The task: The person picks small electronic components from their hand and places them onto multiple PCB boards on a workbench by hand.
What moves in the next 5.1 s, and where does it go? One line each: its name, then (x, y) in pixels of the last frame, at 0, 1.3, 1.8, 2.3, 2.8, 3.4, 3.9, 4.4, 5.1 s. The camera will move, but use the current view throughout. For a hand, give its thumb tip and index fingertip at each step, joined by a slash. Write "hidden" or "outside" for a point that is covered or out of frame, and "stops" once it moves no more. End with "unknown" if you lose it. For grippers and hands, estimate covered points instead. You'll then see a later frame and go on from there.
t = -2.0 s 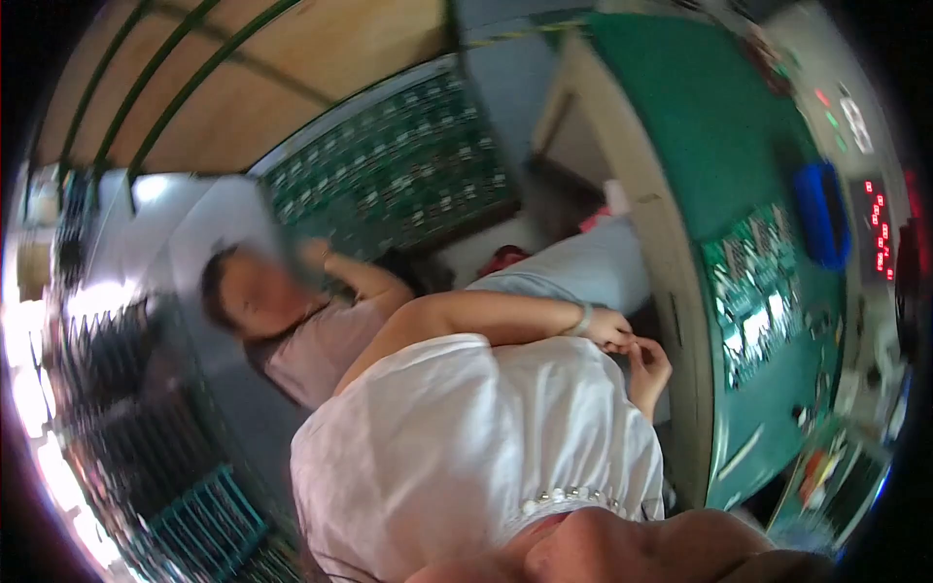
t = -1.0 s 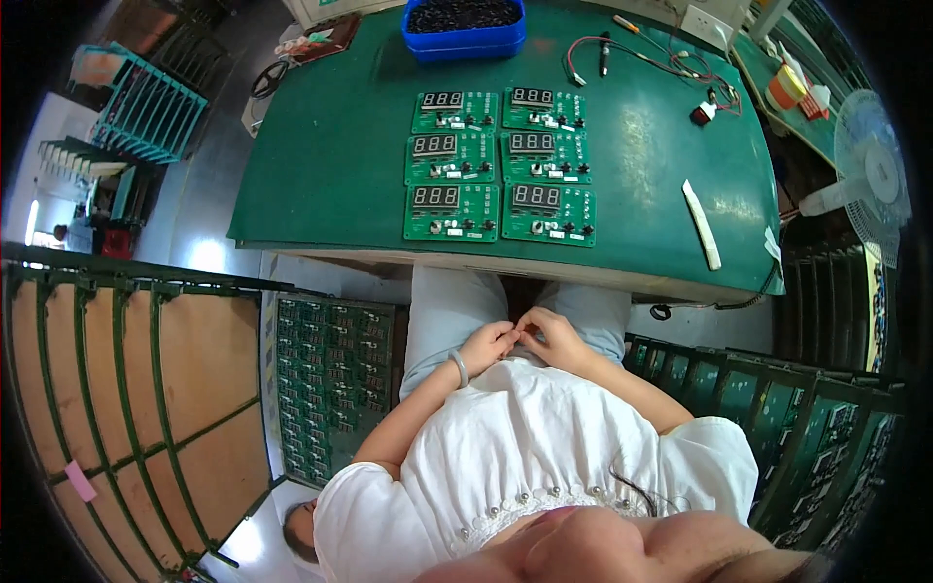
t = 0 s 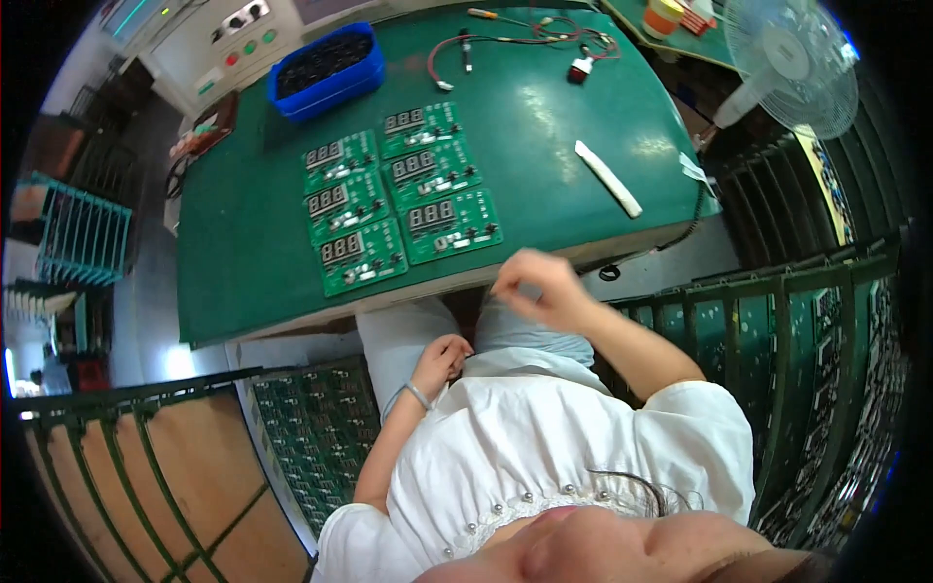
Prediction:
left hand: (461, 341)/(469, 355) (461, 336)/(471, 350) (461, 335)/(472, 349) (461, 335)/(471, 349) (432, 327)/(447, 336) (421, 340)/(443, 319) (435, 340)/(458, 321) (433, 342)/(461, 324) (435, 342)/(454, 327)
right hand: (506, 297)/(504, 290) (478, 193)/(467, 188) (489, 194)/(474, 181) (499, 186)/(489, 166) (497, 194)/(492, 186) (472, 335)/(463, 327) (468, 338)/(462, 329) (467, 338)/(464, 331) (459, 346)/(449, 337)

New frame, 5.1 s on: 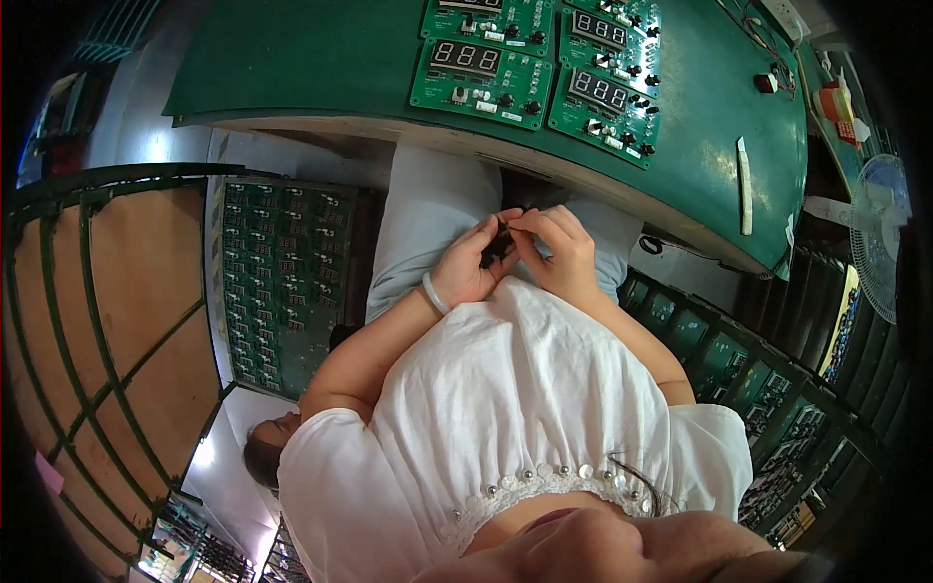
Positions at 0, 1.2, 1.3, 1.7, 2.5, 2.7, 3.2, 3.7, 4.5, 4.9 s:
left hand: (487, 217)/(516, 213) (490, 222)/(505, 225) (495, 221)/(510, 226) (526, 251)/(524, 265) (524, 254)/(527, 262) (522, 252)/(523, 261) (525, 256)/(528, 259) (522, 254)/(523, 263) (498, 217)/(519, 226) (497, 218)/(517, 226)
right hand: (520, 239)/(520, 225) (520, 239)/(527, 229) (526, 246)/(532, 234) (537, 258)/(538, 247) (534, 265)/(531, 255) (531, 263)/(530, 250) (536, 262)/(534, 250) (538, 260)/(538, 253) (653, 131)/(655, 120) (658, 136)/(655, 121)

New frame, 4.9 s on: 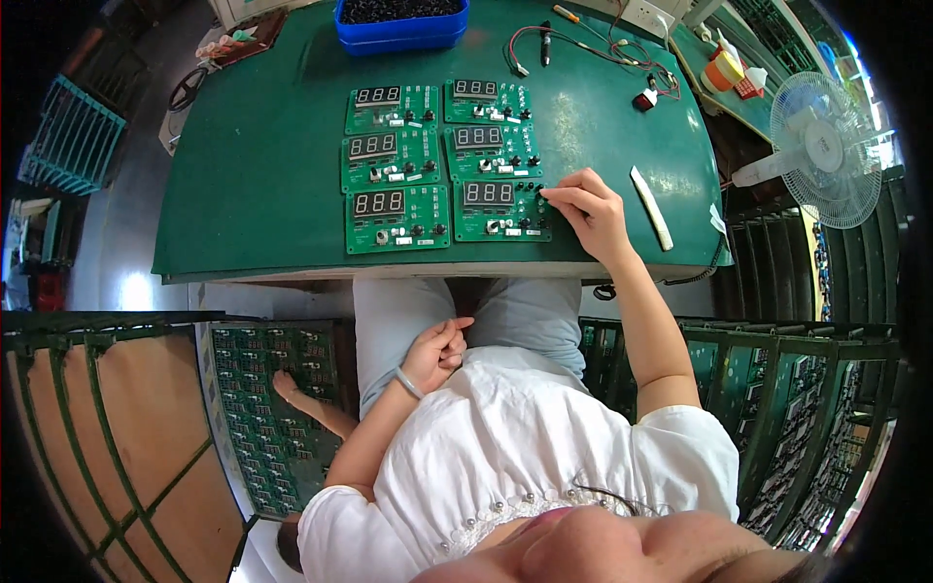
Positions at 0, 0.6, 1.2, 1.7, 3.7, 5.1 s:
handful of small black components: hidden hidden (444, 334) (450, 340) (466, 351) (467, 348)
left hand: (450, 321)/(470, 323) (448, 317)/(468, 319) (435, 310)/(461, 305) (443, 311)/(476, 297) (464, 321)/(495, 321) (464, 321)/(494, 320)
right hand: (555, 205)/(547, 194) (558, 210)/(555, 201) (560, 247)/(554, 236) (489, 335)/(483, 321) (547, 201)/(545, 193) (539, 206)/(542, 201)

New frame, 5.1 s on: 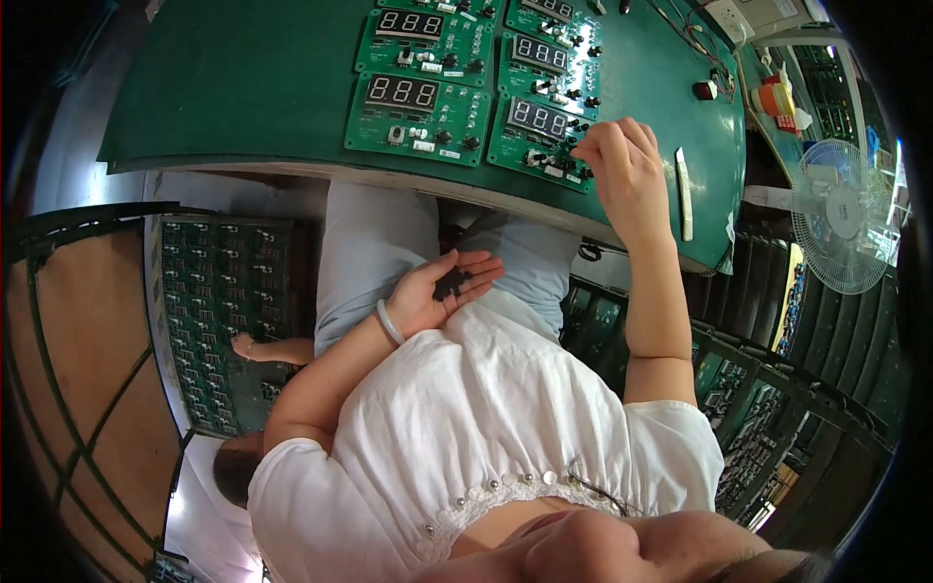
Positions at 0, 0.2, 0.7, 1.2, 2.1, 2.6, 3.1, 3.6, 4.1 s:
right hand: (584, 152)/(594, 149) (584, 155)/(591, 148) (583, 176)/(614, 134) (554, 173)/(596, 134) (552, 166)/(580, 127) (554, 163)/(576, 126) (553, 181)/(576, 143) (556, 189)/(571, 154) (531, 169)/(575, 122)

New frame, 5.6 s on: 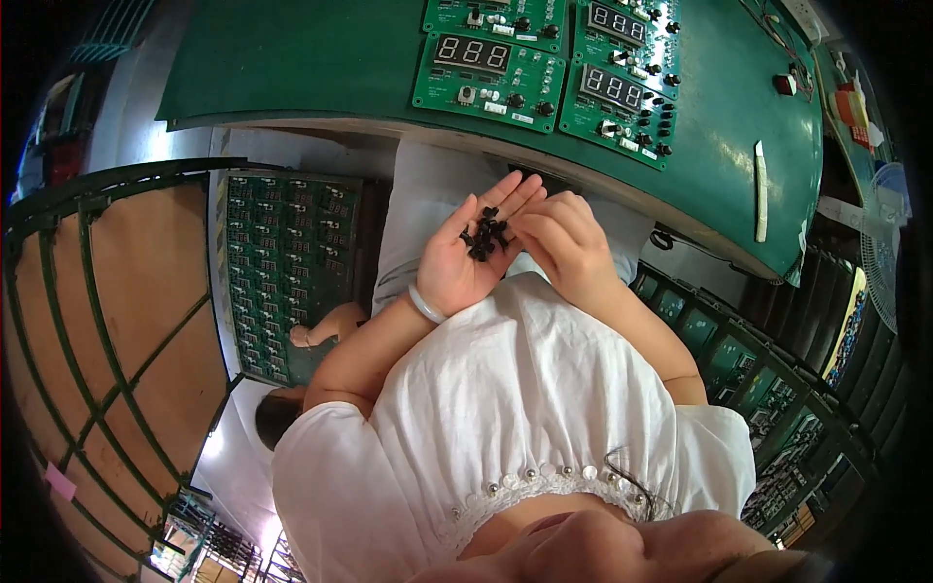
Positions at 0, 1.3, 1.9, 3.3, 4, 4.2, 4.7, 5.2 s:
handful of small black components: (484, 235) (483, 235) (491, 241) (498, 247) stops
left hand: (472, 193)/(519, 174) (479, 204)/(509, 178) (485, 205)/(512, 188) (504, 214)/(532, 221) unknown
right hand: (526, 241)/(525, 226) (522, 225)/(516, 211) (516, 228)/(518, 216) (558, 66)/(554, 51) (548, 57)/(549, 49) (543, 54)/(538, 45) (561, 63)/(555, 55) (566, 55)/(555, 48)

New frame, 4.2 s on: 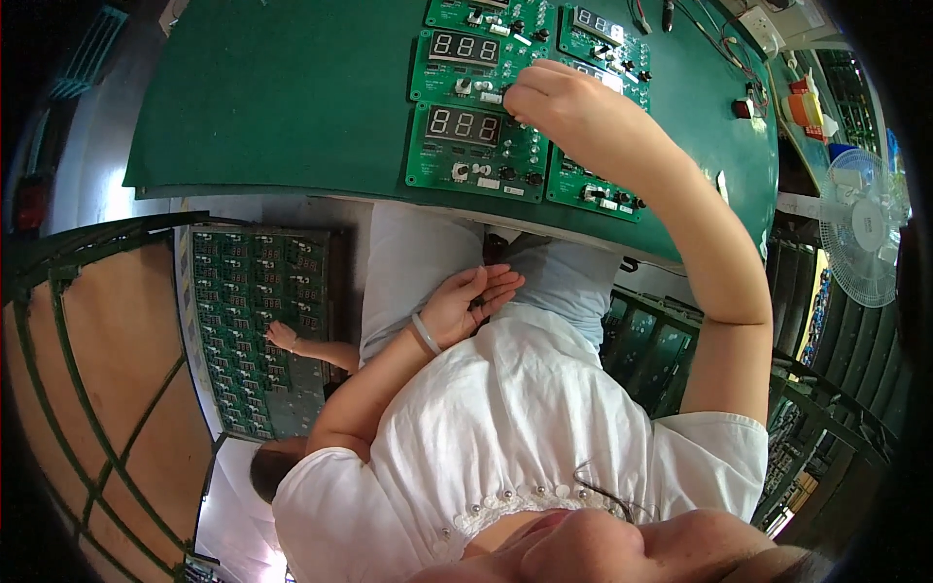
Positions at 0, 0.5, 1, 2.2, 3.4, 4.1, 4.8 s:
left hand: (479, 267)/(506, 273) (482, 262)/(508, 270) (482, 264)/(507, 268) (472, 264)/(496, 266) (468, 264)/(493, 263) (468, 259)/(479, 269) (476, 261)/(487, 282)
right hand: (527, 115)/(523, 106) (544, 125)/(539, 117) (550, 117)/(540, 110) (566, 137)/(552, 124) (551, 165)/(553, 150) (494, 307)/(488, 291) (502, 281)/(501, 270)

